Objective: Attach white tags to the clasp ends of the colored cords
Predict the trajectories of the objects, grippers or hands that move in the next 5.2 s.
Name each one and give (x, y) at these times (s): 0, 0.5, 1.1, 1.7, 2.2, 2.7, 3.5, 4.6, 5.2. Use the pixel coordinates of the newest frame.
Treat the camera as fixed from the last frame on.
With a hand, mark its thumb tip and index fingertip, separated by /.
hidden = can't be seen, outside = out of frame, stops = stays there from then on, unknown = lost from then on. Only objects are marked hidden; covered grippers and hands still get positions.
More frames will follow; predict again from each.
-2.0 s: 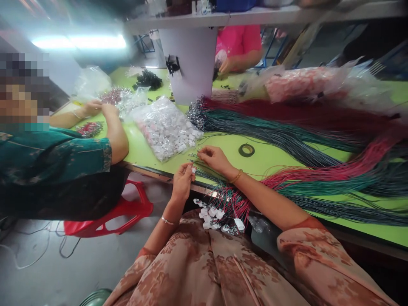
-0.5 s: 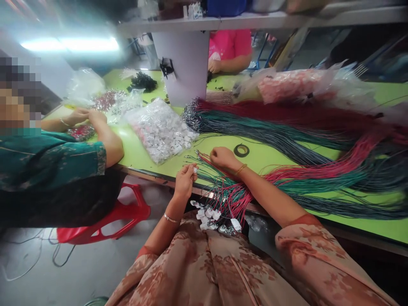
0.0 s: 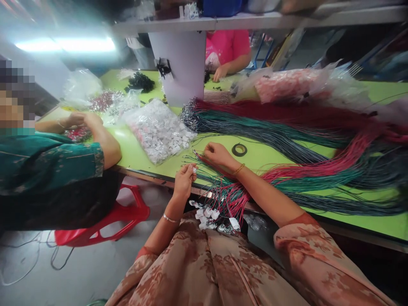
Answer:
black tape roll: (239, 150) (239, 150) (239, 150) (236, 147) (207, 170) (206, 178) (208, 176) (211, 163) (213, 182)
small white plastic tag: (194, 170) (192, 171) (194, 173) (191, 173) (189, 175) (190, 175) (194, 174) (198, 180) hidden
left hand: (194, 165)/(195, 166) (192, 165)/(192, 165) (194, 166)/(195, 166) (198, 171)/(194, 171) (200, 174)/(199, 173) unknown
right hand: (206, 153)/(207, 155) (200, 166)/(200, 167) (200, 174)/(200, 175) (229, 151)/(231, 151) (213, 174)/(215, 177) (209, 185)/(214, 187) (216, 175)/(216, 176) (209, 167)/(215, 156) (214, 170)/(215, 182)

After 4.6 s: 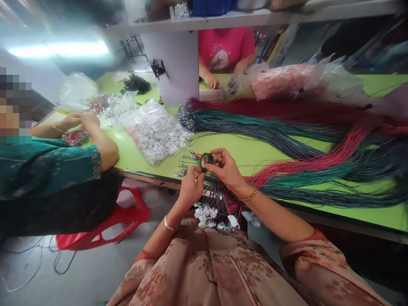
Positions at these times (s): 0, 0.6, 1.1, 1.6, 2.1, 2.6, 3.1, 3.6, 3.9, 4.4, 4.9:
black tape roll: (207, 162) (209, 181) (209, 186) (210, 191) (210, 190) (237, 160) (246, 143) stops
small white plastic tag: hidden hidden hidden hidden hidden hidden hidden hidden (183, 144) (168, 157) (178, 167)
left hand: (204, 175)/(202, 175) (200, 177)/(202, 179) (206, 180)/(202, 184) (208, 178)/(203, 186) (208, 176)/(205, 184) (209, 175)/(207, 183) (225, 214)/(215, 212) (182, 147)/(185, 146) (182, 148)/(184, 144) (167, 155)/(167, 153) (175, 166)/(176, 165)
right hand: (205, 166)/(211, 155) (210, 169)/(212, 181) (209, 185)/(211, 187) (211, 185)/(212, 188) (210, 183)/(214, 189) (234, 160)/(230, 155) (206, 163)/(205, 163) (200, 177)/(196, 175) (196, 174)/(197, 173) (194, 169)/(194, 171) (185, 169)/(189, 173)

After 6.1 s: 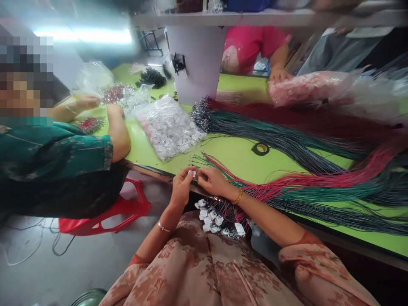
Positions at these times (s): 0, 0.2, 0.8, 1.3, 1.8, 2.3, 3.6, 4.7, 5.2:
small white plastic tag: (194, 174) (192, 174) (192, 173) (192, 169) (196, 171) (199, 167) (206, 169) hidden hidden
left hand: (194, 172)/(195, 169) (194, 173)/(194, 170) (192, 172)/(191, 170) (191, 167)/(191, 165) (197, 169)/(198, 166) (200, 166)/(201, 163) (206, 166)/(206, 164) (251, 240)/(256, 228) (187, 146)/(189, 147)
right hand: (198, 177)/(202, 181) (196, 175)/(201, 180) (201, 158)/(200, 158) (202, 169)/(205, 174) (201, 171)/(205, 177) (218, 157)/(218, 160) (214, 169)/(216, 172) (206, 174)/(206, 173) (205, 173)/(205, 174)

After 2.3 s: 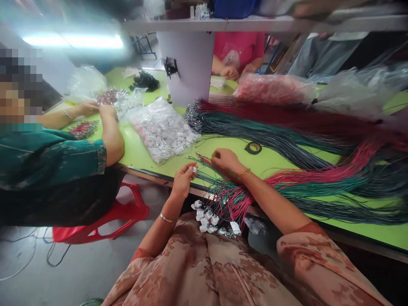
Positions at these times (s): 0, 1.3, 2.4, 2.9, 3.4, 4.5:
small white plastic tag: hidden hidden hidden hidden (173, 142) (190, 167)
left hand: (194, 167)/(195, 165) (200, 167)/(201, 165) (246, 238)/(251, 226) (182, 148)/(184, 149) (179, 145)/(175, 144) (190, 165)/(189, 164)
right hand: (213, 158)/(213, 161) (208, 170)/(210, 173) (201, 175)/(201, 175) (200, 174)/(200, 175) (197, 167)/(197, 169) (194, 167)/(196, 172)

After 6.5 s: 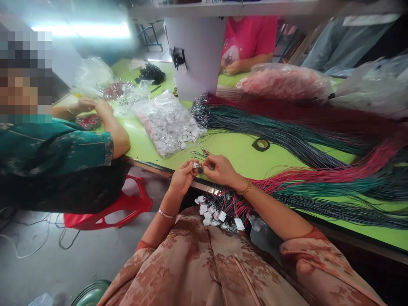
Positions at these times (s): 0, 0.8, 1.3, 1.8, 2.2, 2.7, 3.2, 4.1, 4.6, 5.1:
black tape roll: (261, 144) (261, 144) (261, 144) (261, 144) (261, 144) (261, 144) (261, 144) (261, 144) (257, 144) (218, 170)
small white plastic tag: (196, 166) (200, 173) (199, 168) (198, 160) (198, 163) (197, 162) (200, 163) (197, 178) hidden hidden
left hand: (195, 164)/(196, 162) (206, 174)/(207, 173) (201, 165)/(202, 164) (197, 157)/(196, 158) (198, 159)/(198, 159) (197, 159)/(196, 159) (201, 159)/(201, 162) (207, 177)/(199, 178) (207, 176)/(206, 182) (211, 169)/(209, 175)
right hand: (205, 168)/(206, 170) (214, 154)/(214, 156) (212, 151)/(213, 153) (206, 160)/(207, 162) (208, 166)/(208, 166) (207, 166)/(208, 166) (206, 166)/(207, 168) (224, 149)/(222, 150) (255, 146)/(257, 144) (215, 172)/(216, 171)

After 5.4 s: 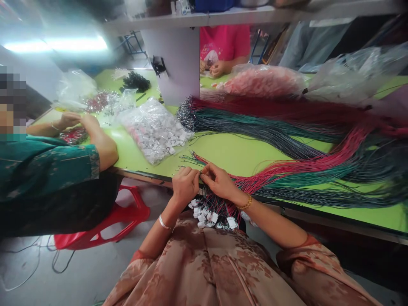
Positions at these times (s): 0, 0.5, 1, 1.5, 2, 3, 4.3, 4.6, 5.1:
black tape roll: (202, 178) (203, 175) (196, 160) (207, 180) (204, 186) (204, 203) (240, 147) stops
left hand: (199, 173)/(199, 181) (204, 177)/(203, 181) (196, 172)/(195, 171) (196, 175)/(198, 178) (199, 178)/(197, 183) (199, 172)/(196, 179) (172, 147)/(172, 148) (170, 147)/(173, 143) (173, 157)/(172, 155)
right hand: (201, 177)/(203, 177) (193, 170)/(195, 171) (198, 161)/(204, 154) (206, 167)/(206, 179) (203, 185)/(203, 187) (204, 205)/(205, 209) (199, 164)/(199, 162) (202, 166)/(199, 165) (188, 162)/(188, 162)

